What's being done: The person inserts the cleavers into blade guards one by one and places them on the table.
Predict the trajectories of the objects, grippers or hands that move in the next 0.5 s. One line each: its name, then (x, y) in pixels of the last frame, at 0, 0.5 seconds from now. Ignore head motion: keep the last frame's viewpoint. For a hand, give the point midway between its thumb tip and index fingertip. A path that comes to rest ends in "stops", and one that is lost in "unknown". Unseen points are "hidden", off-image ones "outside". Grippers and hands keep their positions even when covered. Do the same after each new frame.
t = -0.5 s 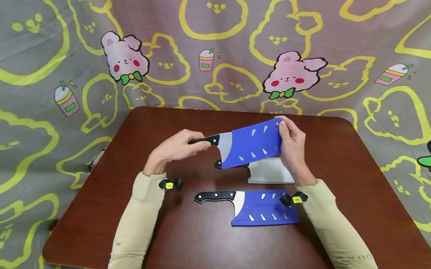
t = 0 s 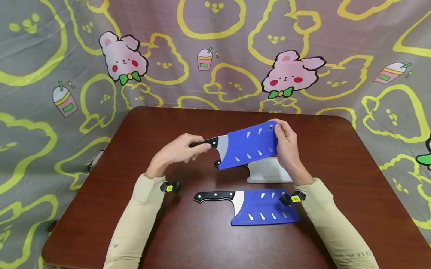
steel cleaver with black handle: (233, 146) (223, 153)
blue slotted blade guard: (250, 144) (239, 151)
right hand: (272, 123) (258, 131)

